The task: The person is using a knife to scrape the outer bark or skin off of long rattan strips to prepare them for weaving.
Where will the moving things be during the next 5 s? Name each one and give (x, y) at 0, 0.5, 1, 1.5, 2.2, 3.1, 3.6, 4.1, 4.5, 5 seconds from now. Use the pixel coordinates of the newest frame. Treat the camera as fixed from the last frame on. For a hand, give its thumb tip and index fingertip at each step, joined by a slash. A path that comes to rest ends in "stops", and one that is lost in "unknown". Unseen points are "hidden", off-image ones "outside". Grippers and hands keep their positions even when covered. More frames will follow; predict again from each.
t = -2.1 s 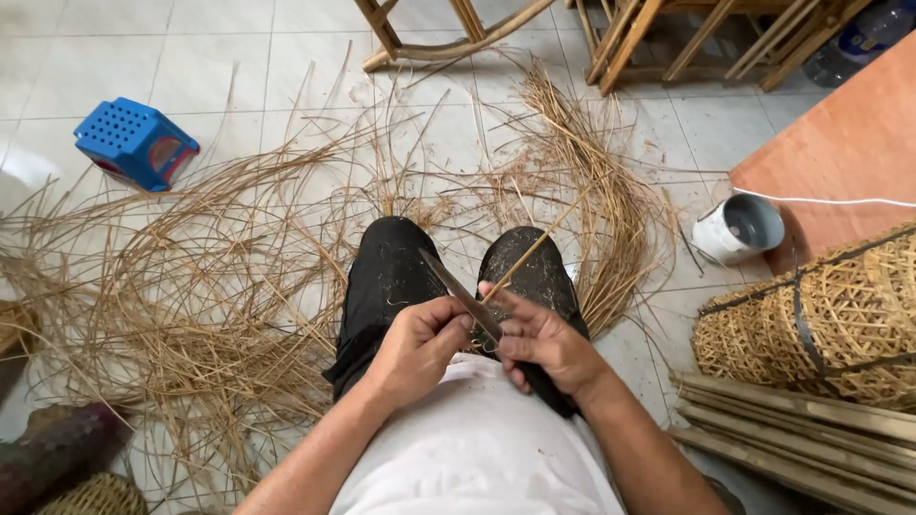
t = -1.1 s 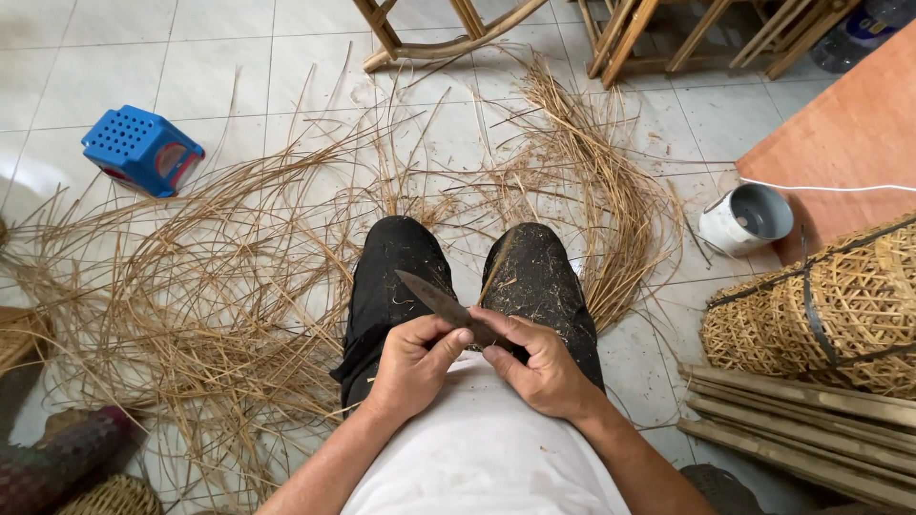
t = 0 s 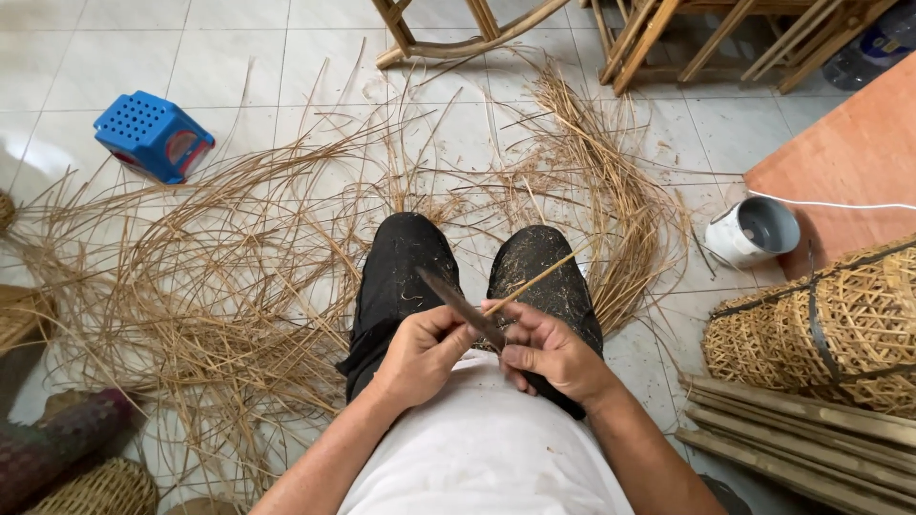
black-handled knife: (497, 339) (566, 346) (586, 289) (541, 324) (577, 296) (514, 321) (529, 340) (547, 323) (558, 313) (705, 232)
long thin rattan strip: (494, 309) (481, 308) (477, 305) (471, 303) (468, 299) (491, 295) (483, 302) (483, 303) (488, 302) (474, 282)
left hand: (488, 319)/(499, 321) (466, 321)/(475, 326) (455, 320)/(468, 324) (453, 319)/(462, 323) (453, 310)/(460, 310) (476, 307)/(487, 310) (467, 322)/(480, 321) (463, 318)/(476, 314) (470, 319)/(481, 325) (456, 295)/(477, 294)
right hand: (503, 354)/(487, 305) (537, 320)/(518, 270) (578, 265)/(571, 214) (524, 304)/(496, 261) (571, 257)/(550, 218) (517, 330)/(492, 277) (514, 328)/(493, 283) (529, 303)/(512, 258) (543, 292)/(523, 250) (698, 196)/(708, 156)

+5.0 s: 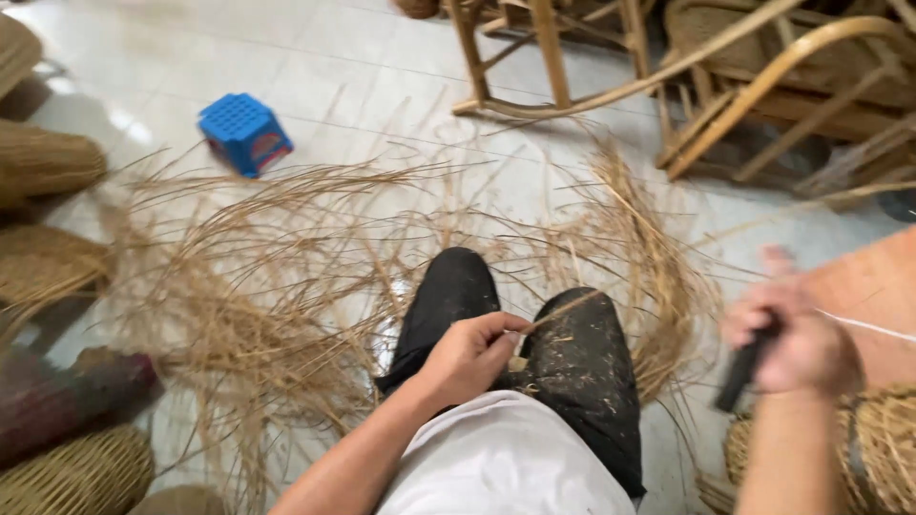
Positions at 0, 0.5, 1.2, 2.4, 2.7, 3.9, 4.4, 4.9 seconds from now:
black-handled knife: (764, 326) (550, 371) (631, 347) (628, 358) (572, 365) (558, 363) (544, 366) (546, 366)
long thin rattan strip: (532, 326) (555, 327) (544, 345) (541, 344) (541, 340) (541, 346) (551, 336) (552, 332)
left hand: (513, 335)/(531, 338) (540, 343)/(555, 347) (513, 360)/(528, 361) (517, 355)/(522, 362) (524, 355)/(530, 359) (517, 363)/(524, 344) (540, 355)/(556, 342) (550, 356)/(537, 376)
right hand: (763, 291)/(777, 256) (548, 388)/(542, 325) (629, 337)/(624, 289) (612, 345)/(606, 294) (571, 370)/(561, 317) (560, 374)/(551, 331) (544, 376)/(533, 334) (547, 378)/(540, 329)

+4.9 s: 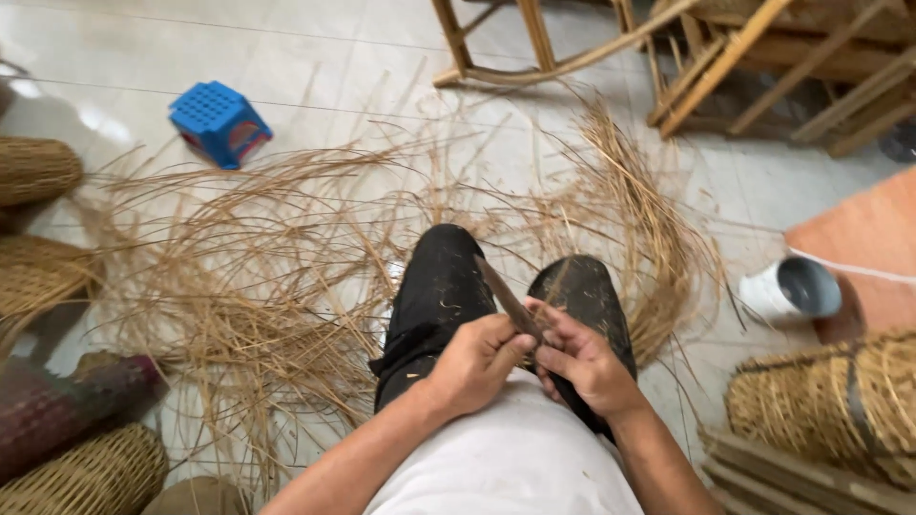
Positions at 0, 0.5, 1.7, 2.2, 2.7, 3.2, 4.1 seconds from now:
black-handled knife: (538, 340) (526, 346) (539, 363) (662, 305) (619, 326) (608, 288) (684, 334)
long thin rattan strip: (541, 306) (536, 318) (522, 322) (502, 337) (523, 338) (542, 355) (546, 273)
left hand: (539, 332)/(527, 353) (522, 331)/(511, 363) (510, 325)/(517, 340) (480, 362)/(489, 375) (500, 360)/(505, 373) (520, 381)/(517, 388) (496, 267)/(517, 265)
right hand: (540, 352)/(530, 304) (524, 361)/(525, 305) (543, 381)/(523, 324) (655, 285)/(650, 250) (607, 308)/(592, 270) (610, 306)/(593, 298) (684, 346)/(649, 315)

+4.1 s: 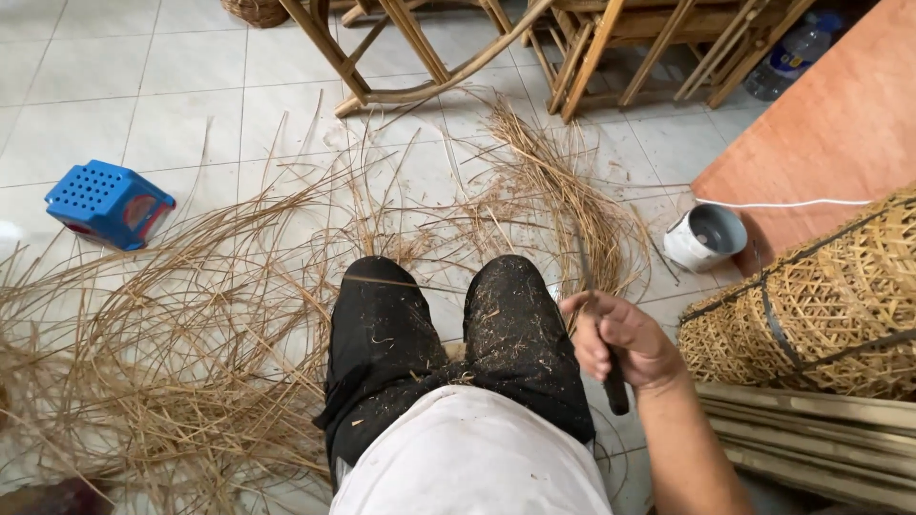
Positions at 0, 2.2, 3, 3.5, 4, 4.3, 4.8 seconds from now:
black-handled knife: (597, 318) (831, 332) (687, 286) (543, 317) (549, 356) (501, 366) (487, 371)
long thin rattan strip: (458, 292) (433, 363) (488, 273) (503, 341) (465, 325) (483, 356) (487, 349)
left hand: (408, 299)/(427, 292) outside/(2, 269) unknown
right hand: (600, 330)/(564, 307) (867, 307)/(857, 309) (681, 264)/(667, 285) (521, 339)/(518, 344) (542, 347)/(524, 300) (503, 381)/(481, 343) (489, 388)/(468, 345)

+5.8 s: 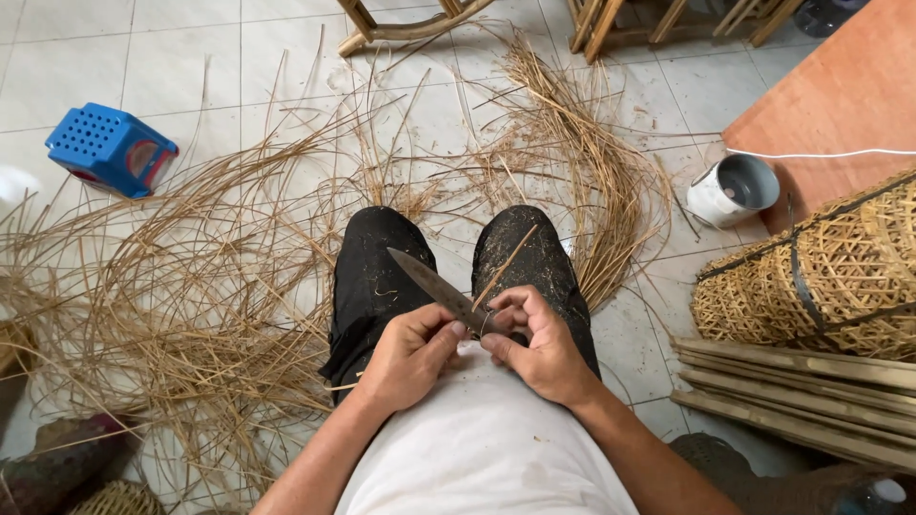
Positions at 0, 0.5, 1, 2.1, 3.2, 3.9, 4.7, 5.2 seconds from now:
black-handled knife: (477, 320) (490, 325) (670, 221) (475, 315) (547, 350) (524, 300) (530, 308) (622, 302)
long thin rattan strip: (478, 302) (470, 317) (449, 303) (457, 317) (342, 343) (425, 293) (478, 327) (422, 315)
left hand: (462, 324)/(472, 334) (470, 321)/(487, 310) (446, 312)/(456, 295) (486, 314)/(482, 320) (323, 357)/(327, 379) (511, 290)/(524, 228) (467, 340)/(455, 361) (401, 338)/(403, 354)
right hand: (485, 341)/(491, 305) (495, 343)/(484, 302) (668, 219)/(663, 212) (484, 330)/(464, 289) (537, 353)/(535, 312) (521, 306)/(509, 261) (540, 326)/(516, 283) (614, 300)/(580, 236)

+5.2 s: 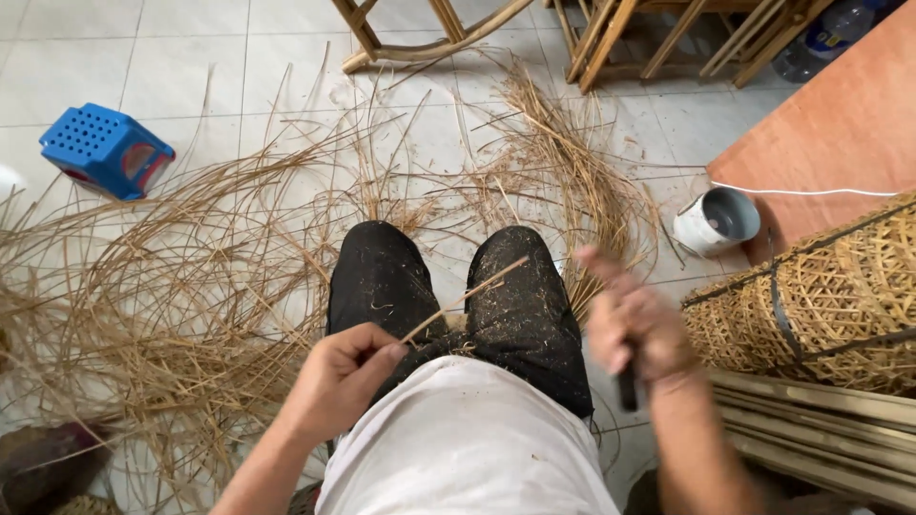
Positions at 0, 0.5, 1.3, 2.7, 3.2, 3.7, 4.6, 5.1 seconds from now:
black-handled knife: (620, 322) (591, 319) (520, 326) (622, 311) (573, 334) (619, 292) (535, 354) (484, 353)
long thin rattan strip: (422, 328) (463, 346) (476, 336) (467, 309) (471, 317) (468, 331) (471, 317) (480, 327)
left hand: (400, 350)/(401, 366) (436, 366)/(437, 381) (473, 358)/(481, 350) (453, 325)/(463, 311) (449, 332)/(454, 333) (441, 344)/(445, 345) (448, 335)/(456, 334) (456, 341)/(461, 347)
right hand: (612, 319)/(581, 256) (570, 326)/(564, 269) (523, 346)/(503, 300) (614, 286)/(597, 238) (562, 314)/(535, 262) (617, 289)/(610, 234) (520, 351)/(487, 304) (490, 372)/(461, 323)

